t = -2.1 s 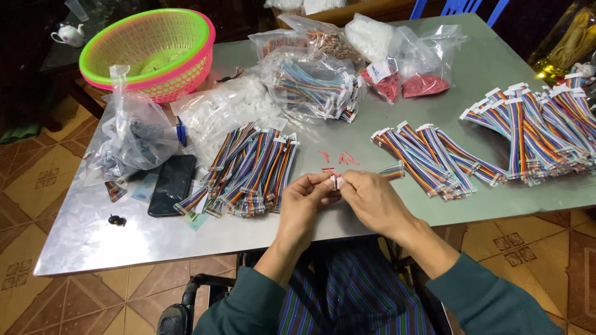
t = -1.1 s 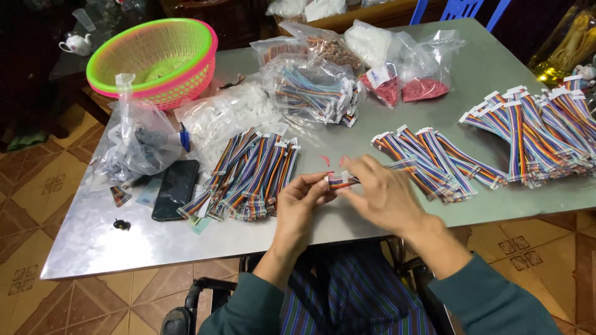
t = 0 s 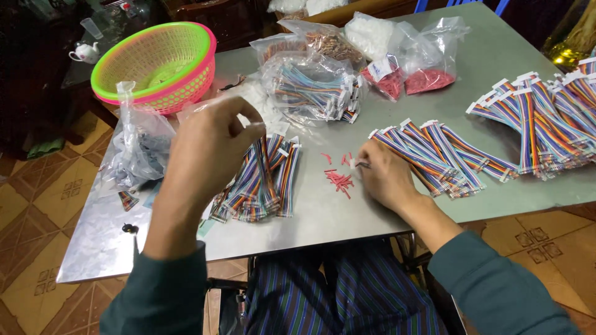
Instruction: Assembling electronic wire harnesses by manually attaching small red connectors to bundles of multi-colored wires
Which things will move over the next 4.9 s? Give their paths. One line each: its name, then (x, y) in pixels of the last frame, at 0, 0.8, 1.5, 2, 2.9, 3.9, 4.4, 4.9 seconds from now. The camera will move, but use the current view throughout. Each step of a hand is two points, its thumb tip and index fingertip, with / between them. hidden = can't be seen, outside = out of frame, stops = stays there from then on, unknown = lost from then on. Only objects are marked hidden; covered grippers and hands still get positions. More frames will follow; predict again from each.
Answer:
small white connector tool with black wires: (358, 164) (366, 189) (354, 193) (345, 181) (340, 184) (358, 166) (370, 160) (368, 158)
rainbow ribbon cable: (264, 163) (371, 171) (372, 177) (374, 173) (370, 172) hidden hidden hidden
rainbow ribbon cable: hidden hidden hidden hidden hidden hidden (307, 135) (271, 142)
left hand: (259, 134)/(259, 128) (331, 186)/(331, 177) (333, 183)/(335, 177) (332, 184)/(333, 176) (335, 185)/(334, 177) (292, 144)/(293, 136) (289, 130)/(296, 118) (250, 109)/(248, 107)
right hand: (363, 167)/(362, 158) (340, 191)/(337, 186) (341, 194)/(329, 178) (347, 185)/(354, 195) (341, 191)/(347, 197) (366, 168)/(351, 160) (362, 169)/(365, 162) (373, 159)/(374, 158)

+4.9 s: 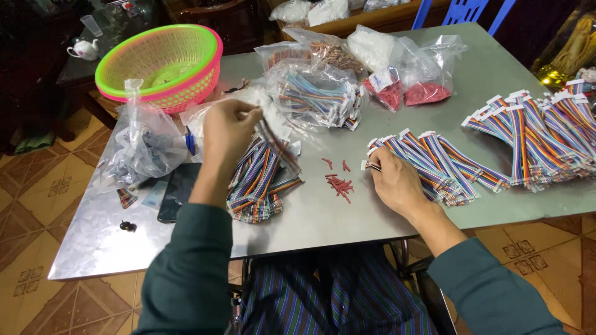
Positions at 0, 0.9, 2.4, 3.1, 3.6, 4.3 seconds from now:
small white connector tool with black wires: (370, 166) (380, 162) (337, 207) (340, 194) (337, 192) (408, 158)
rainbow ribbon cable: (277, 146) (285, 127) (368, 188) (371, 183) (368, 181) (422, 165)
left hand: (259, 113)/(257, 111) (279, 126)/(277, 125) (330, 190)/(332, 183) (337, 194)/(337, 186) (332, 190)/(332, 183) (293, 180)/(297, 173)
right hand: (375, 168)/(376, 166) (376, 165)/(371, 157) (334, 204)/(325, 183) (340, 194)/(350, 204) (336, 195)/(347, 203) (400, 166)/(408, 153)

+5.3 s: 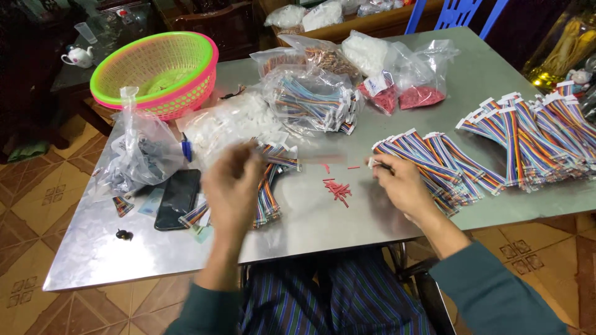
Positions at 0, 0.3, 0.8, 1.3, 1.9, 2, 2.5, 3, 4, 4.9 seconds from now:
small white connector tool with black wires: (379, 164) (406, 164) (365, 191) (354, 203) (340, 203) (342, 193) (340, 195) (338, 193) (353, 168) (391, 164)
rainbow ribbon cable: (303, 160) (342, 177) (373, 182) (376, 184) (366, 191) (369, 187) (374, 190) (370, 185) hidden hidden
rainbow ribbon cable: (272, 159) (272, 159) (272, 159) (272, 159) (272, 159) (272, 159) (272, 159) (272, 159) (261, 155) (310, 162)
left hand: (257, 157)/(261, 145) (300, 190)/(297, 181) (328, 196)/(328, 186) (329, 194)/(329, 184) (330, 193)/(332, 187) (329, 193)/(330, 186) (337, 197)/(336, 189) (331, 193)/(330, 187) (228, 165)/(238, 160) (276, 171)/(274, 159)
right hand: (376, 175)/(367, 165) (402, 169)/(391, 157) (341, 194)/(339, 187) (345, 199)/(333, 181) (335, 206)/(324, 184) (334, 205)/(330, 186) (342, 197)/(351, 208) (338, 197)/(347, 206) (356, 172)/(354, 167) (387, 168)/(375, 158)

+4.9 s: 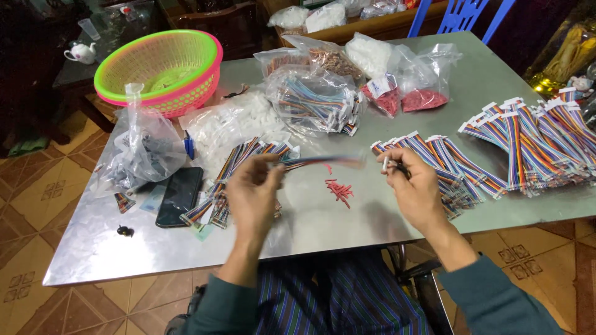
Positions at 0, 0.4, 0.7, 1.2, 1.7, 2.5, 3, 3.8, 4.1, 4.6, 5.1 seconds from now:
small white connector tool with black wires: (394, 166) (357, 202) (353, 204) (346, 205) (350, 189) (339, 196) (353, 180) (356, 184) (366, 174) (366, 192) (349, 203)
rainbow ribbon cable: (317, 161) (376, 172) (381, 179) (378, 187) (377, 183) (373, 186) (392, 185) hidden hidden hidden hidden
rainbow ribbon cable: hidden hidden hidden hidden hidden hidden hidden (267, 138) (285, 120) (369, 178) (371, 184)
left hand: (279, 170)/(277, 158) (322, 189)/(324, 181) (326, 190)/(328, 182) (330, 191)/(332, 183) (330, 190)/(331, 183) (332, 192)/(333, 185) (332, 184)/(326, 169) (257, 125)/(271, 111) (257, 134)/(261, 123) (326, 193)/(325, 183) (330, 193)/(331, 184)
right hand: (390, 170)/(379, 159) (347, 197)/(334, 186) (345, 194)/(338, 179) (337, 199)/(332, 185) (342, 198)/(341, 190) (341, 196)/(347, 205) (364, 189)/(360, 181) (359, 187)/(355, 179) (368, 180)/(358, 172) (347, 194)/(343, 184) (340, 200)/(331, 186)

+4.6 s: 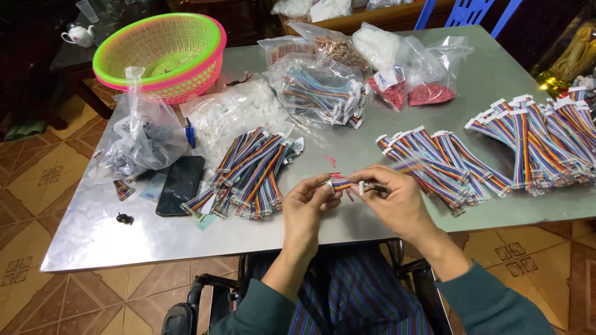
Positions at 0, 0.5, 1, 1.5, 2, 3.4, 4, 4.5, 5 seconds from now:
small white connector tool with black wires: (371, 187) (353, 197) (353, 184) (343, 188) (340, 184) (364, 175) (408, 156) (414, 147) (360, 182)
rainbow ribbon cable: (374, 173) (376, 179) (377, 179) (376, 178) (373, 174) (416, 165) stops
rainbow ribbon cable: hidden hidden hidden hidden hidden (278, 147) (359, 171) (336, 145) (378, 170)
left hand: (329, 187)/(328, 177) (333, 187)/(334, 178) (336, 185)/(336, 178) (341, 189)/(341, 182) (336, 186)/(336, 180) (271, 132)/(280, 123) (314, 181)/(310, 172) (309, 178)/(303, 171) (328, 182)/(326, 173)
right hand: (351, 189)/(347, 179) (344, 194)/(335, 181) (344, 192)/(344, 185) (344, 191)/(352, 199) (340, 191)/(349, 199) (366, 180)/(360, 174) (397, 165)/(390, 149) (407, 148)/(399, 139) (337, 184)/(334, 177)

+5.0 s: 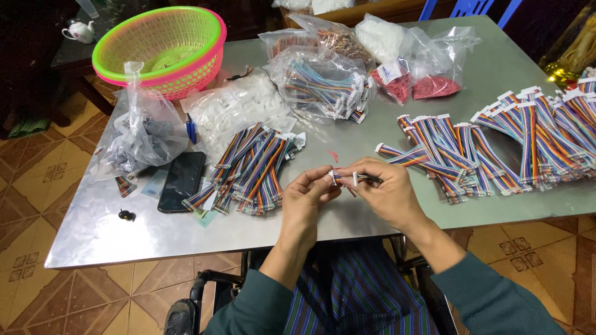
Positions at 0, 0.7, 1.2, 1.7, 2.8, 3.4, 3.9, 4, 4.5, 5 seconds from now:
small white connector tool with black wires: (364, 178) (350, 189) (350, 179) (341, 180) (375, 160) (362, 172) (370, 164) (377, 160) (368, 180) (348, 192)
rainbow ribbon cable: (382, 166) (374, 181) (379, 175) (377, 175) (421, 168) stops
rainbow ribbon cable: hidden hidden hidden hidden hidden hidden (261, 116) (283, 108) (372, 167) (382, 164)
left hand: (331, 178)/(329, 169) (335, 178)/(334, 169) (339, 179)/(338, 170) (338, 180)/(338, 172) (278, 146)/(269, 135) (275, 141)/(272, 130) (273, 92)/(272, 88) (289, 102)/(289, 96) (328, 179)/(326, 168) (330, 177)/(330, 168)
right hand: (341, 180)/(337, 173) (345, 190)/(333, 172) (351, 181)/(354, 192) (345, 181)/(349, 191) (369, 168)/(366, 157) (363, 177)/(359, 170) (364, 168)/(356, 162) (367, 166)/(363, 164) (357, 184)/(347, 162) (339, 183)/(334, 170)

